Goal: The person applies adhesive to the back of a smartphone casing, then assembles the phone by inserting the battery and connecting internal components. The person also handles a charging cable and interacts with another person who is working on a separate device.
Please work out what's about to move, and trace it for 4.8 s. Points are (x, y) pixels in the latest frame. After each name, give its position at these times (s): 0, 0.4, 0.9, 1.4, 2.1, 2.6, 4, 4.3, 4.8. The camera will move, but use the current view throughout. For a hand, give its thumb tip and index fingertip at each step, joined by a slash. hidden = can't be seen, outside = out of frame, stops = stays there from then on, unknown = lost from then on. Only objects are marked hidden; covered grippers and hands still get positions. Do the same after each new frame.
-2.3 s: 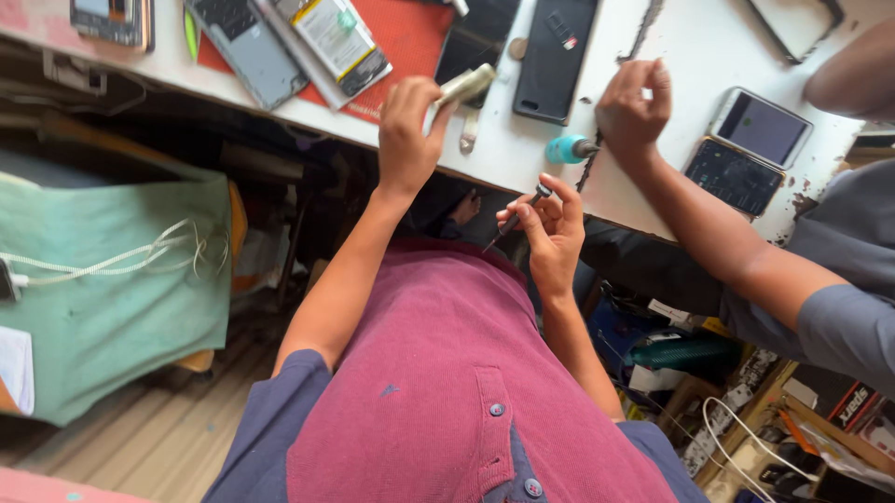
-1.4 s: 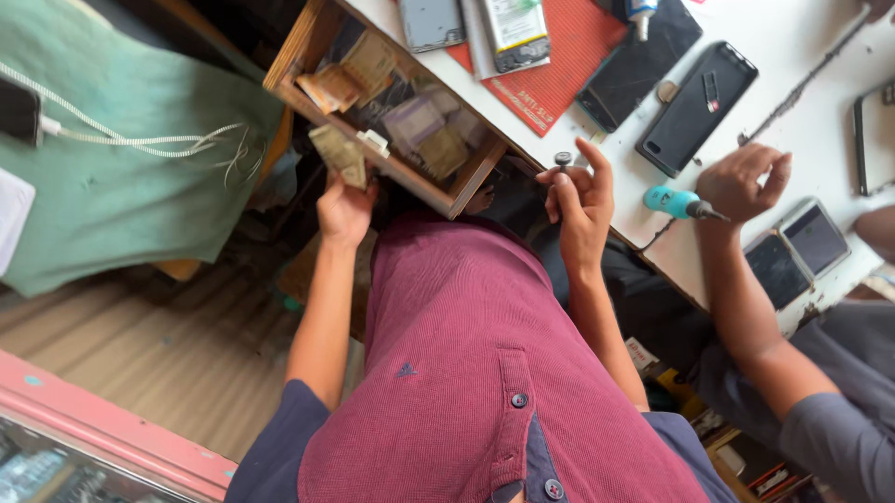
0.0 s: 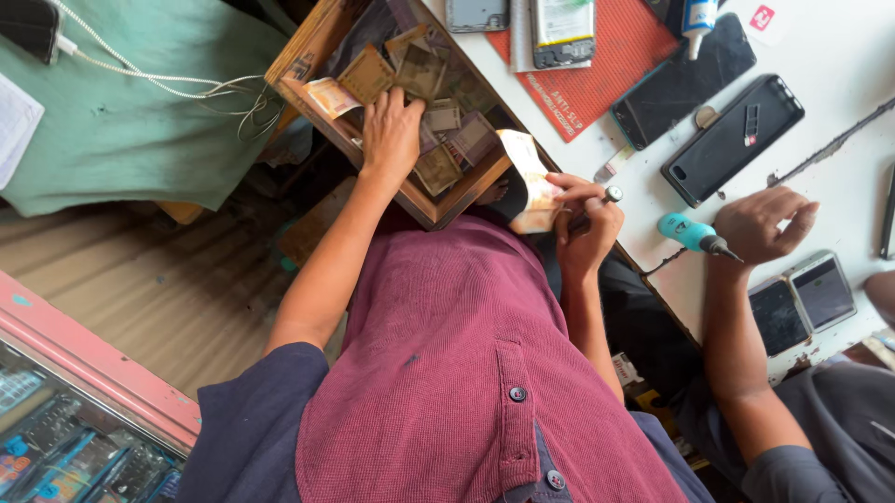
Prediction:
black precision screwdriver: (597, 210) (603, 178) (608, 207) outside (893, 190) (830, 180) (774, 144) (771, 141) (767, 136)
orange banknote: (529, 182) (547, 162) (624, 135) (842, 169) outside outside hidden hidden hidden
purple banknote: (425, 134) (426, 112) (600, 162) outside outside outside hidden hidden hidden
left hand: (408, 122)/(415, 109) (418, 121)/(408, 116) (595, 114)/(586, 119) (737, 138)/(725, 149) (643, 70)/(632, 89) (522, 84)/(518, 77) (647, 128)/(641, 108) stops
right hand: (585, 192)/(567, 193) (561, 176)/(568, 147) (605, 190)/(632, 167) outside outside (841, 170)/(871, 145) (730, 144)/(865, 151) (727, 142)/(861, 149) (715, 138)/(852, 140)

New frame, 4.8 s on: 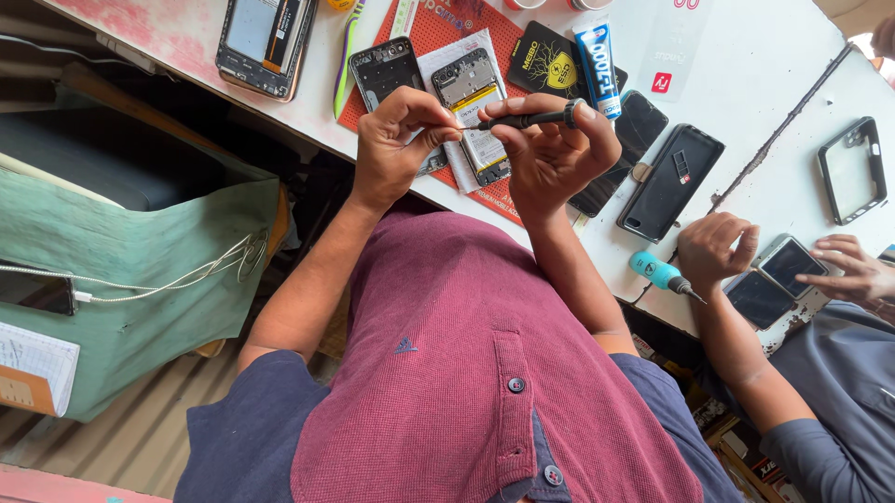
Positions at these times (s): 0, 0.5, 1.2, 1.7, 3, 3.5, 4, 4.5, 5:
black precision screwdriver: (526, 120) (537, 78) (519, 74) (518, 74) (499, 68) (504, 72) (505, 64) (498, 57) (485, 58)
left hand: (455, 132)/(443, 117) (484, 86)/(473, 75) (463, 86)/(482, 65) (468, 84)/(476, 61) (471, 115)/(464, 75) (469, 117)/(464, 75) (472, 117)/(465, 75) (469, 116)/(460, 74) (459, 114)/(457, 81)
right hand: (496, 130)/(576, 109) (535, 87)/(580, 71) (516, 82)/(542, 68) (515, 83)/(541, 68) (503, 73)/(526, 66) (511, 77)/(537, 75) (503, 72)/(532, 65) (496, 71)/(525, 54) (485, 73)/(509, 51)

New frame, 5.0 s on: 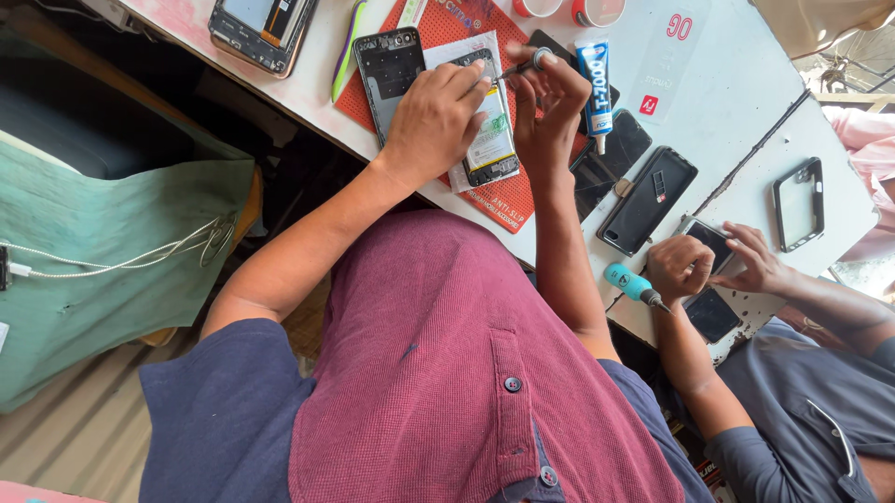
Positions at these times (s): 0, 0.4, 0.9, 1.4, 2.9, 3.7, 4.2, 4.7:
black precision screwdriver: (520, 67) (565, 87) (601, 133) (599, 157) (591, 109) (543, 110) (534, 114) (526, 114)
left hand: (478, 116)/(484, 83) (402, 96)/(397, 95) (448, 148)/(441, 147) (493, 118)/(488, 112) (531, 106)/(510, 90) (472, 106)/(500, 100) stops
right hand: (515, 82)/(547, 66) (558, 93)/(608, 85) (585, 140)/(647, 137) (577, 160)/(649, 157) (565, 113)/(642, 109) (522, 117)/(571, 108) (525, 120)/(556, 117) (520, 118)/(547, 113)

